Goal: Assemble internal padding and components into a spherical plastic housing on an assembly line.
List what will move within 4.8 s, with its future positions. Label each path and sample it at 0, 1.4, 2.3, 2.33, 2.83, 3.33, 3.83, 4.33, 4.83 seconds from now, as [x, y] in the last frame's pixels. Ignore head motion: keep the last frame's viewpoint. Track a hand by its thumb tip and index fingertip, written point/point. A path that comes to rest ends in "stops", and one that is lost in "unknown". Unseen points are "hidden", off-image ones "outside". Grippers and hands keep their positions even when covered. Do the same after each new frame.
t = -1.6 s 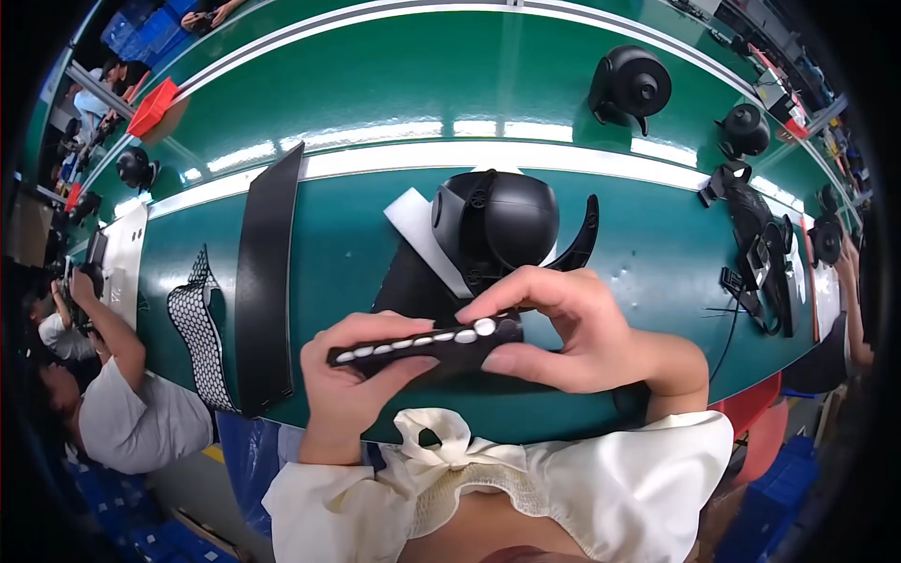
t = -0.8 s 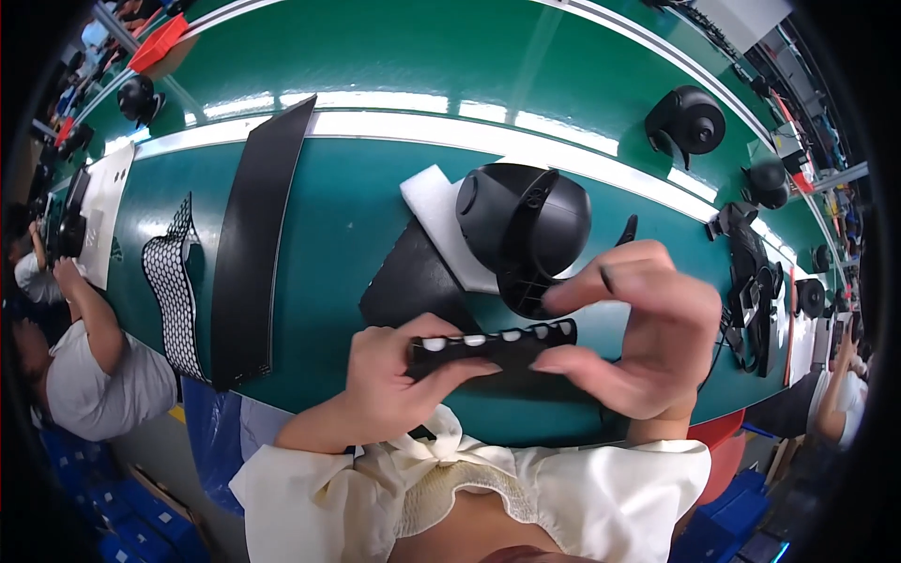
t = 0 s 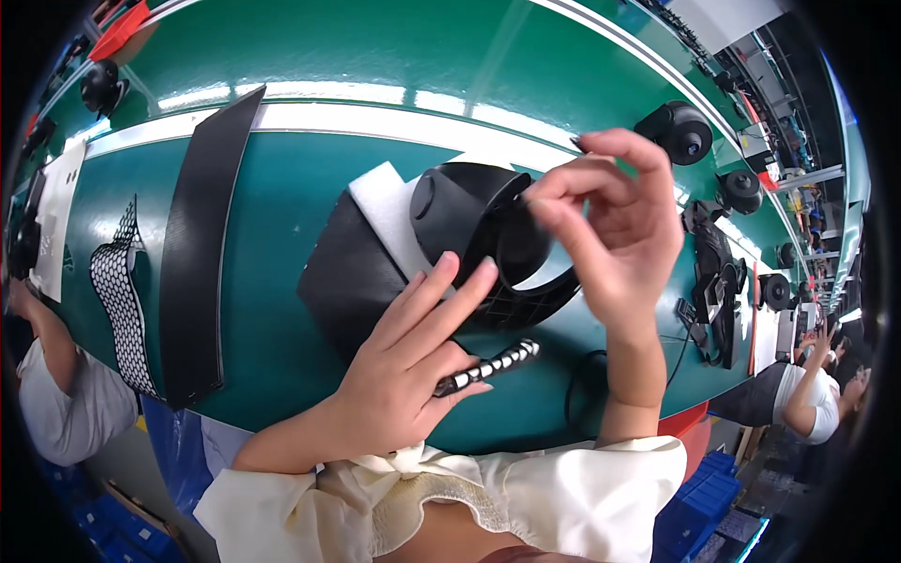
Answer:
black spherical housing with crescent base: [481, 236] [481, 235] [496, 233] [497, 233] [502, 230] [499, 221] [530, 205] [530, 205] [523, 204]
black sheet of adhesive pads: [481, 369] [484, 353] [480, 347] [480, 347] [483, 346] [475, 343] [450, 332] [441, 361] [470, 354]
small round rubber pad: hidden [508, 183] [460, 188] stops
small round rubber pad: [579, 144] [545, 81] [600, 225] [600, 226] hidden hidden hidden hidden hidden
left hand: [479, 386]/[452, 370] [479, 365]/[457, 354] [469, 360]/[450, 345] [468, 360]/[450, 346] [474, 359]/[453, 347] [472, 362]/[450, 344] [463, 365]/[460, 288] [448, 373]/[450, 329] [466, 371]/[476, 349]
right hand: [544, 207]/[582, 136] [511, 201]/[547, 91] [613, 243]/[606, 235] [612, 243]/[606, 234] [606, 256]/[606, 225] [601, 218]/[594, 213] [576, 295]/[611, 214] [518, 361]/[524, 309] [562, 293]/[575, 242]

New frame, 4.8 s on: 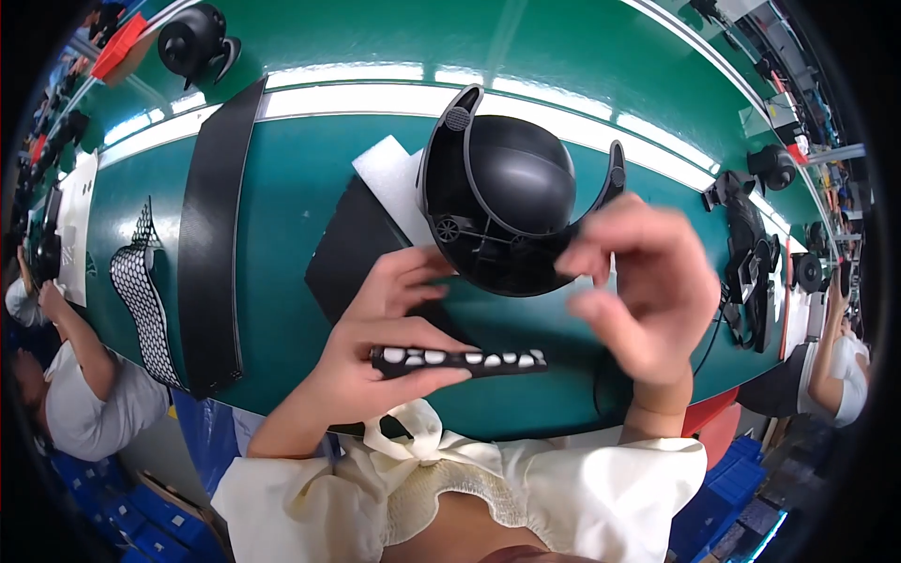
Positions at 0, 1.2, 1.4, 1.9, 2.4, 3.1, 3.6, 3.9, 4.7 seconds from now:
black spherical housing with crescent base: [507, 197] [450, 189] [443, 194] [473, 197] [493, 197] [487, 198] [486, 198] [483, 198] [497, 202]
black sheet of adhesive pads: [458, 360] [452, 385] [452, 381] [469, 375] [458, 367] [452, 353] [448, 343] [448, 337] [446, 374]
small round rubber pad: hidden [417, 255] [422, 253] [434, 248] [447, 243] stops
left hand: [454, 378]/[463, 356] [450, 405]/[472, 385] [451, 400]/[469, 379] [463, 400]/[482, 372] [453, 397]/[463, 357] unknown
right hand: [555, 300]/[568, 244] [477, 272]/[444, 234] [509, 275]/[471, 232] [566, 260]/[566, 250] [549, 261]/[546, 254] [529, 258]/[510, 229] [549, 268]/[523, 243] [563, 286]/[531, 243] [517, 390]/[489, 352]

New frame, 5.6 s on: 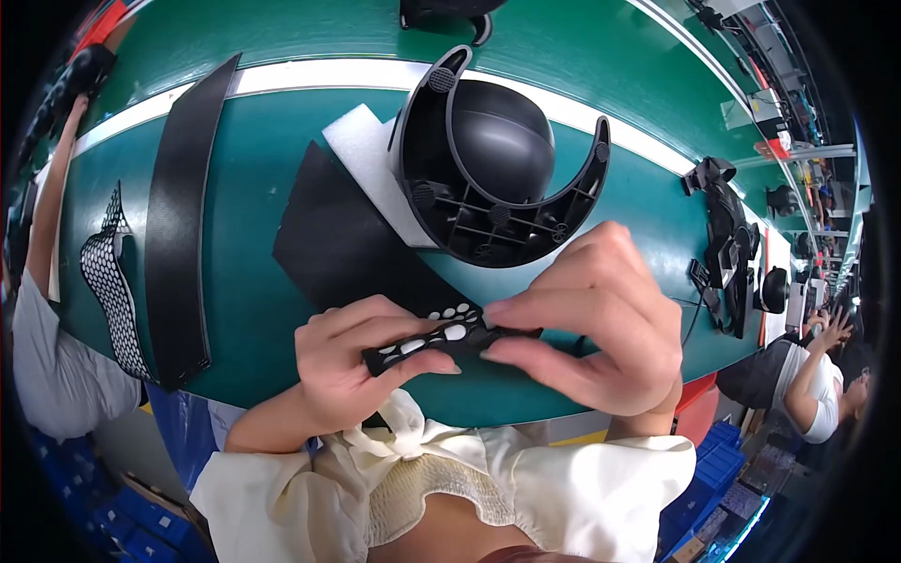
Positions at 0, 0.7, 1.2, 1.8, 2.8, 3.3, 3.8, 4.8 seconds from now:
black spherical housing with crescent base: [486, 166] [486, 166] [474, 160] [472, 158] [487, 162] [492, 164] [489, 163] [479, 188]
black sheet of adhesive pads: [448, 335] [450, 326] [470, 344] [473, 346] [485, 338] [491, 327] [489, 326] [474, 352]
left hand: [449, 361]/[436, 323] [457, 350]/[439, 320] [462, 373]/[471, 348] [463, 376]/[468, 348] [467, 360]/[473, 337] [469, 345]/[478, 322] [464, 343]/[475, 320] [455, 374]/[472, 346]
right hand: [502, 347]/[522, 306] [518, 362]/[516, 326] [518, 258]/[516, 201] [515, 255]/[512, 193] [592, 224]/[604, 211] [566, 249]/[565, 236] [558, 253]/[556, 238] [518, 273]/[438, 147]

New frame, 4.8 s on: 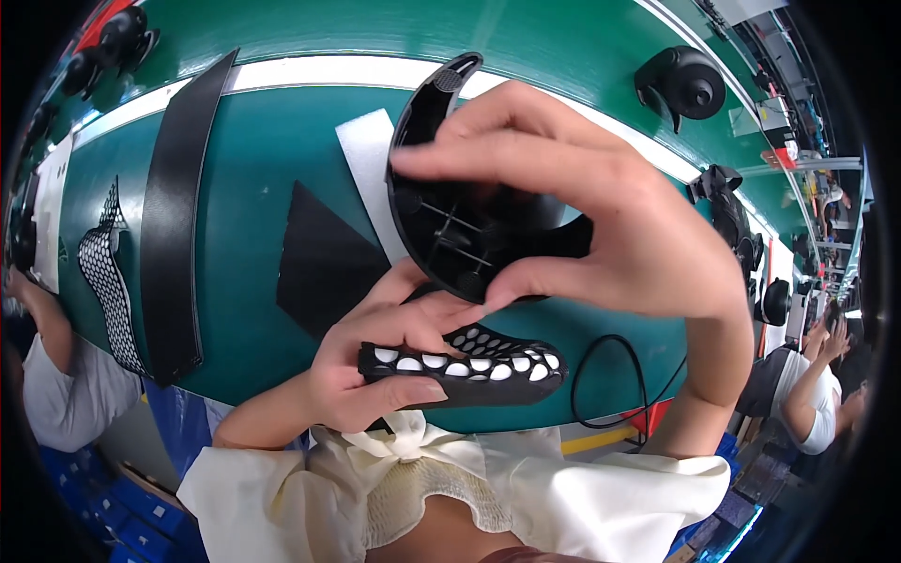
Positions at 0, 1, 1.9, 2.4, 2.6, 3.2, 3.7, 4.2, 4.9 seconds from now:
black spherical housing with crescent base: [472, 197] [460, 187] [481, 185] [474, 210] [463, 208] [637, 47] [661, 66] hidden hidden
black sheet of adhesive pads: [462, 366] [472, 355] [445, 343] [437, 361] [346, 355] [256, 319] [261, 343] [265, 314] [267, 242]
left hand: [441, 389]/[460, 360] [454, 378]/[463, 354] [429, 369]/[425, 352] [436, 373]/[432, 361] [334, 378]/[340, 336] [188, 344]/[206, 301] [217, 347]/[240, 323] [253, 327]/[252, 309] [165, 321]/[136, 324]
right hand: [509, 287]/[426, 156] [472, 251]/[469, 180] [570, 273]/[589, 246] [534, 262]/[540, 241] [524, 246]/[519, 231] [583, 76]/[581, 75] [620, 75]/[619, 85] [319, 172]/[319, 166] [317, 191]/[337, 159]

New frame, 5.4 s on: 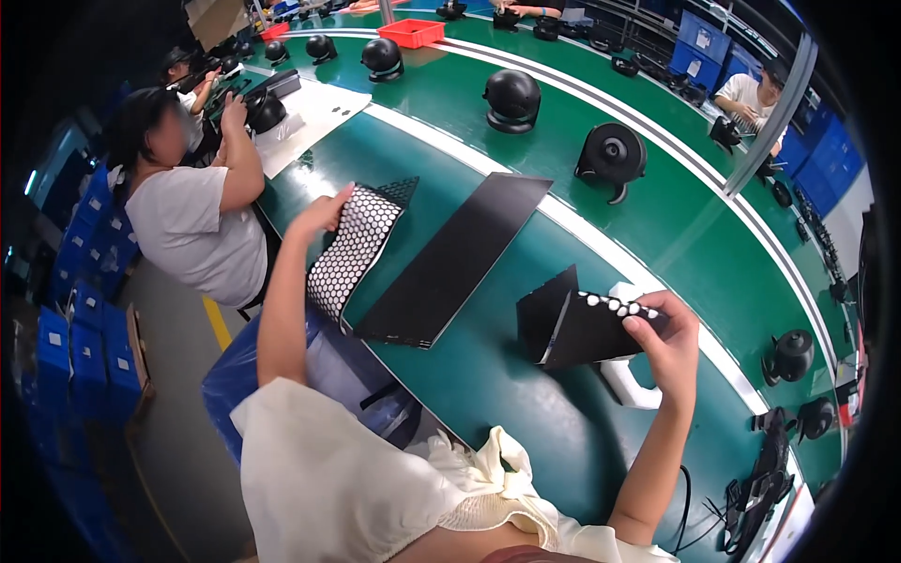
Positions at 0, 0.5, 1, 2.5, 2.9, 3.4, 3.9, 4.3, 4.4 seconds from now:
black spherical housing with crescent base: [511, 100] [511, 100] [511, 100] [511, 100] [587, 139] [673, 274] [660, 350] [642, 328] [642, 328]
black sheet of adhesive pads: [583, 327] [588, 322] [571, 325] [513, 254] [503, 329] [543, 370] [604, 396] [592, 354] [594, 364]
used honeycomb-patterned backing sheet: [355, 246] [358, 198] [373, 224] [387, 224] stops
left hand: [356, 194]/[345, 213] [356, 179]/[368, 126] [379, 194]/[399, 168] [493, 254]/[498, 221] [477, 336]/[488, 308] [524, 358]/[555, 334] [586, 381]/[606, 374] [564, 347]/[581, 328] [563, 370]/[566, 336]
right hand: [628, 321]/[635, 312] [622, 322]/[631, 311] [596, 326]/[607, 314] [543, 211]/[530, 221] [583, 165]/[580, 112] [687, 304]/[692, 276] [634, 373]/[662, 333] [668, 405]/[684, 402] [652, 395]/[677, 364]

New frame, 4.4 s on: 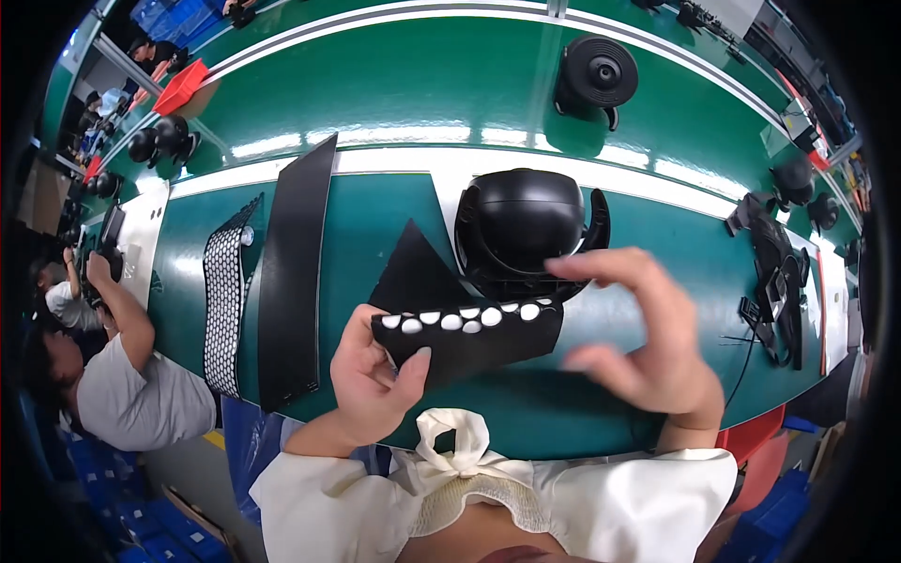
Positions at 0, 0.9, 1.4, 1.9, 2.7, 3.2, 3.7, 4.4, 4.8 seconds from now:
black spherical housing with crescent base: [527, 232] [527, 232] [527, 232] [527, 232] [527, 232] [527, 232] [527, 232] [509, 240] [508, 241]
black sheet of adhesive pads: [462, 332] [436, 345] [429, 348] [461, 358] [448, 360] [432, 383] [433, 369] [426, 333] [433, 339]
small round rubber pad: hidden hidden [527, 297] [467, 340] [458, 339] [458, 355] hidden hidden [462, 210]
left hand: [426, 365]/[397, 328] [444, 358]/[434, 334] [447, 361]/[429, 338] [459, 352]/[459, 335] [441, 352]/[440, 333] [445, 362]/[452, 348] [438, 350]/[445, 341] [414, 306]/[408, 275] [430, 322]/[421, 285]
right hand: [561, 341]/[576, 277] [519, 318]/[514, 289] [502, 341]/[489, 305] [476, 338]/[469, 328] [464, 339]/[460, 327] [472, 366]/[467, 342] [493, 352]/[496, 334] [479, 194]/[477, 190] [472, 216]/[474, 205]

